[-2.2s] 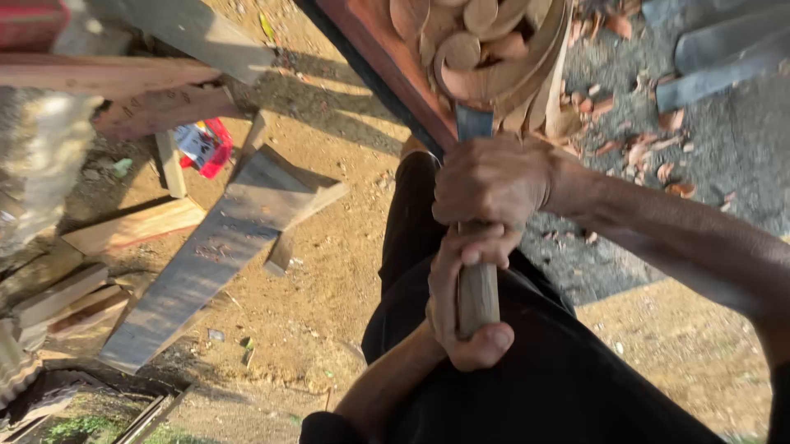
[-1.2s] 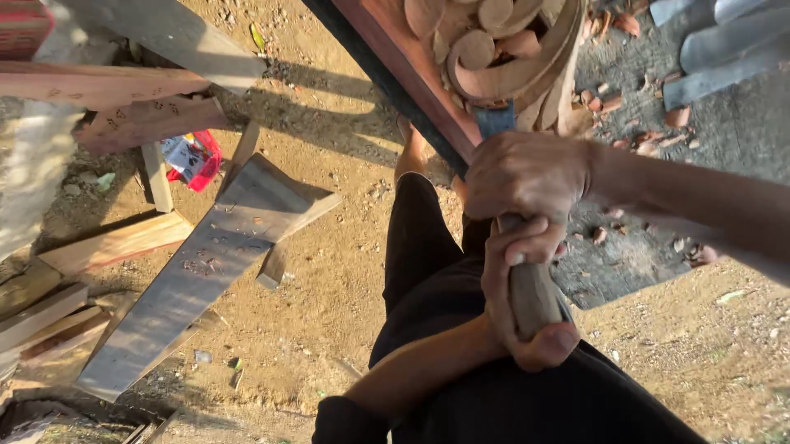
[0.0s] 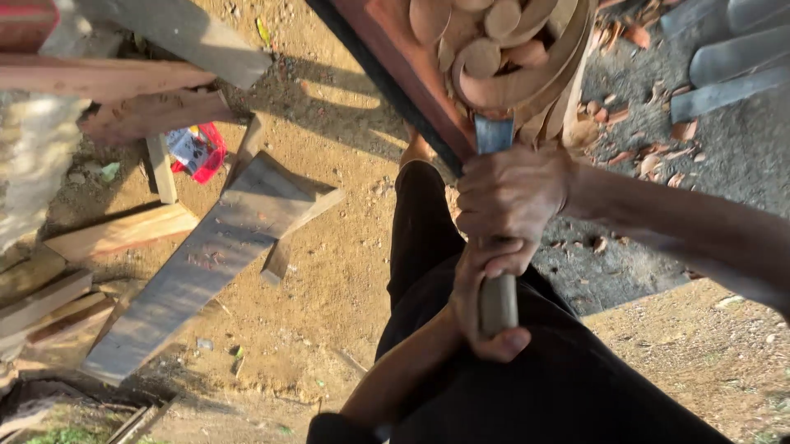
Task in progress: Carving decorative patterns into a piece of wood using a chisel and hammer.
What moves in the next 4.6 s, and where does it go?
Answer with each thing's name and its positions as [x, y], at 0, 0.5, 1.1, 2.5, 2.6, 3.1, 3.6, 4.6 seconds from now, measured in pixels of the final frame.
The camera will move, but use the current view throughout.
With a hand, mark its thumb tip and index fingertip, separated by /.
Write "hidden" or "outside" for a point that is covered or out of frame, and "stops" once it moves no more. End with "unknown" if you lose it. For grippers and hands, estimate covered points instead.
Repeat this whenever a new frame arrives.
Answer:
wide chisel with grey-brown wooden handle: [496, 228] [579, 355] outside outside stops
narrow gouge with dark wooden handle: hidden hidden hidden hidden hidden hidden outside [607, 162]
left hand: [522, 346]/[509, 259] outside/[563, 398] [583, 253]/[595, 191] unknown
right hand: [481, 279]/[490, 228] [532, 333]/[542, 296] [771, 250]/[770, 235] [589, 169]/[591, 160] [599, 138]/[604, 132] [591, 138]/[621, 124] [591, 141]/[615, 134] [447, 136]/[472, 90]

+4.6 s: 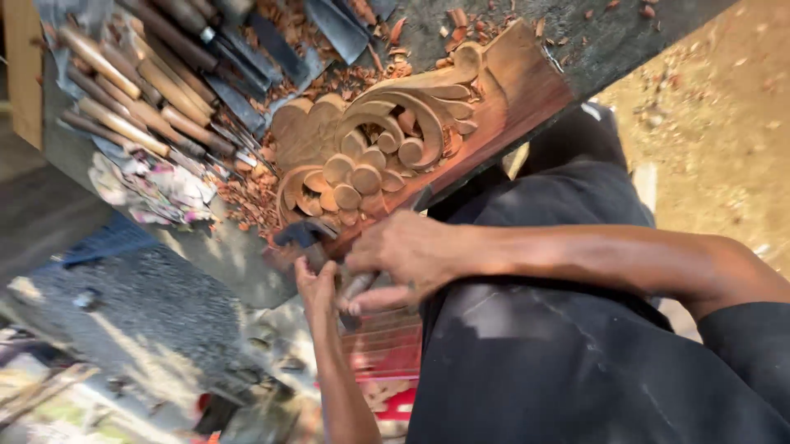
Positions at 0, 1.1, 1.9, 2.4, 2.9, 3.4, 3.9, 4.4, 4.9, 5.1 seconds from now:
narrow gouge with dark wooden handle: [380, 257] [399, 192] [398, 210] [396, 161] [404, 150] [400, 157] [525, 95] [401, 187] [422, 188] [426, 193]
claw hammer with dark handle: [315, 257] [201, 369] [257, 262] [247, 255] [221, 269] [297, 299] [332, 220] [254, 249] [246, 294] [249, 319]
left hand: [332, 255]/[318, 249] [286, 300]/[258, 303] [314, 245]/[294, 252] [319, 238]/[297, 245] [314, 228]/[277, 233] [356, 225]/[341, 229] [370, 210]/[345, 190] [327, 231]/[299, 230] [345, 257]/[306, 256] [351, 269]/[326, 276]
right hand: [364, 308]/[366, 275] [392, 207]/[395, 192] [369, 246]/[397, 222] [367, 182]/[400, 173] [383, 170]/[399, 168] [383, 159]/[403, 173] [458, 124]/[479, 109] [373, 224]/[404, 193] [395, 229]/[423, 198] [405, 212]/[424, 198]

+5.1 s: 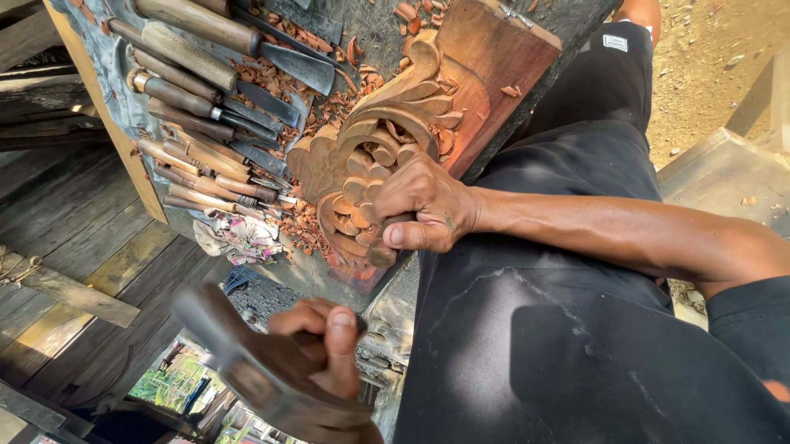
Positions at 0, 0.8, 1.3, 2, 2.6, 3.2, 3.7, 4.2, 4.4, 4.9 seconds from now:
narrow gouge with dark wooden handle: [400, 222] [408, 223] [423, 224] [405, 224] [428, 191] [582, 155] [523, 196] [441, 259] [446, 246] [438, 250]
claw hammer with dark handle: [272, 364] [321, 310] [361, 280] [383, 263] [401, 249] [323, 265] [302, 306] [302, 306] [302, 306] hidden
left hand: [348, 306]/[325, 318] [359, 286]/[346, 297] [387, 282]/[373, 275] [361, 309]/[342, 327] [394, 270]/[375, 244] [347, 278]/[313, 267] [419, 247]/[396, 253] [484, 299]/[434, 260] [492, 280]/[435, 255] [482, 284]/[429, 262]
right hand: [390, 239]/[411, 218] [392, 230]/[424, 220] [411, 233]/[437, 213] [388, 227]/[419, 222] [402, 186]/[432, 194] [563, 185]/[561, 93] [483, 189]/[538, 191] [453, 291]/[471, 267] [459, 274]/[469, 247] [451, 275]/[455, 249]

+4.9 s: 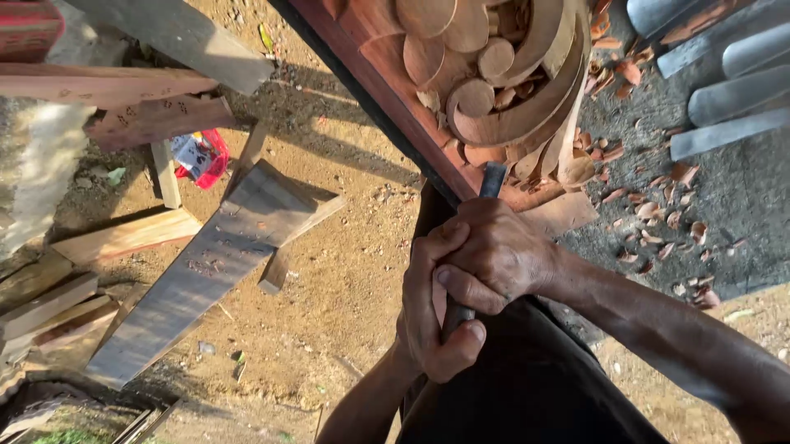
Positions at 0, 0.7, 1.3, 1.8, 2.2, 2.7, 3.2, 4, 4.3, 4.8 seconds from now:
narrow gouge with dark wooden handle: [473, 250] [495, 242] [453, 262] [455, 251] [451, 247] [494, 314] [441, 258] [460, 265] [443, 253] [447, 250]
left hand: [463, 333]/[450, 236] [516, 322]/[470, 227] [455, 336]/[423, 253] [459, 318]/[422, 239] [460, 318]/[414, 238] [494, 405]/[483, 333] [455, 326]/[406, 248] [466, 339]/[431, 276] [453, 317]/[405, 252] [457, 322]/[414, 247]
right hand: [447, 278]/[477, 273] [481, 271]/[517, 250] [433, 288]/[458, 281] [437, 268]/[464, 259] [432, 271]/[457, 263] [465, 311]/[474, 294] [440, 280]/[468, 268] [443, 288]/[464, 279] [439, 272]/[460, 260] [434, 272]/[459, 258]

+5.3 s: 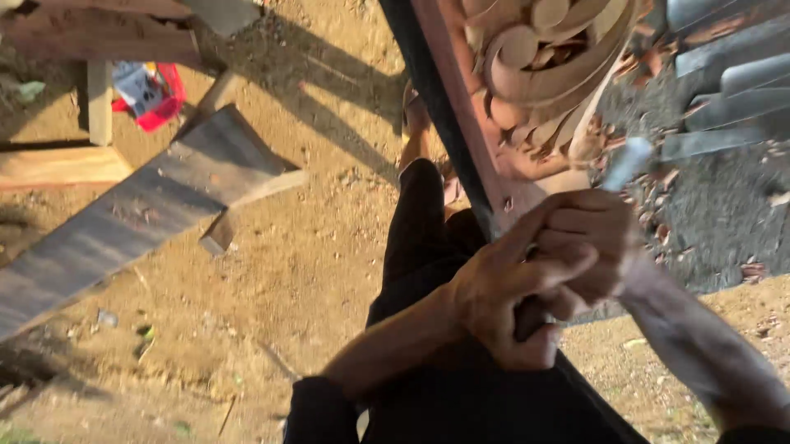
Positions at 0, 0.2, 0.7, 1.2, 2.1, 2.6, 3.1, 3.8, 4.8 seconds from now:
narrow gouge with dark wooden handle: [570, 244] [503, 227] [511, 211] [517, 215] [524, 205] [510, 195] [521, 206] [570, 212] [530, 211]
left hand: [546, 321]/[581, 261] [512, 286]/[501, 209] [524, 266]/[504, 190] [530, 274]/[519, 189] [541, 262]/[515, 180] [509, 259]/[506, 197] [528, 270]/[513, 189] [537, 315]/[556, 259] [542, 271]/[527, 184]
right hand: [552, 283]/[554, 278] [494, 247]/[497, 243] [499, 226]/[508, 225] [508, 232]/[518, 229] [517, 223]/[518, 224] [502, 224]/[491, 213] [513, 233]/[518, 227] [524, 261]/[516, 247] [516, 238]/[521, 233]

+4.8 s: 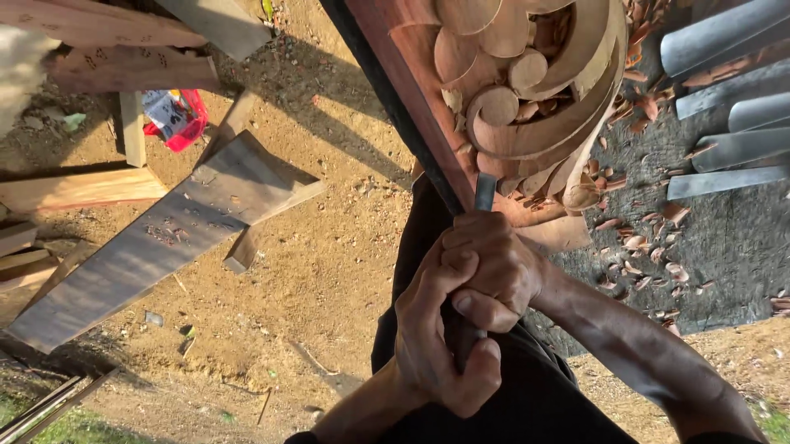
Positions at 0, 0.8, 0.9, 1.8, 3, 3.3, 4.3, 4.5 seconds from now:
narrow gouge with dark wooden handle: [472, 271] [476, 271] [477, 260] [485, 243] [484, 326] [497, 307] [555, 270] [561, 276]
left hand: [477, 336]/[451, 258] [477, 338]/[450, 260] [474, 332]/[451, 255] [466, 312]/[440, 249] [440, 327]/[455, 303] [488, 331]/[514, 304] [530, 288]/[538, 270] [526, 296]/[531, 283]
right hand: [461, 295]/[474, 285] [462, 292]/[486, 280] [464, 282]/[490, 271] [465, 266]/[480, 262] [466, 353]/[476, 309] [471, 312]/[495, 258] [551, 258]/[544, 265] [560, 270]/[551, 273]

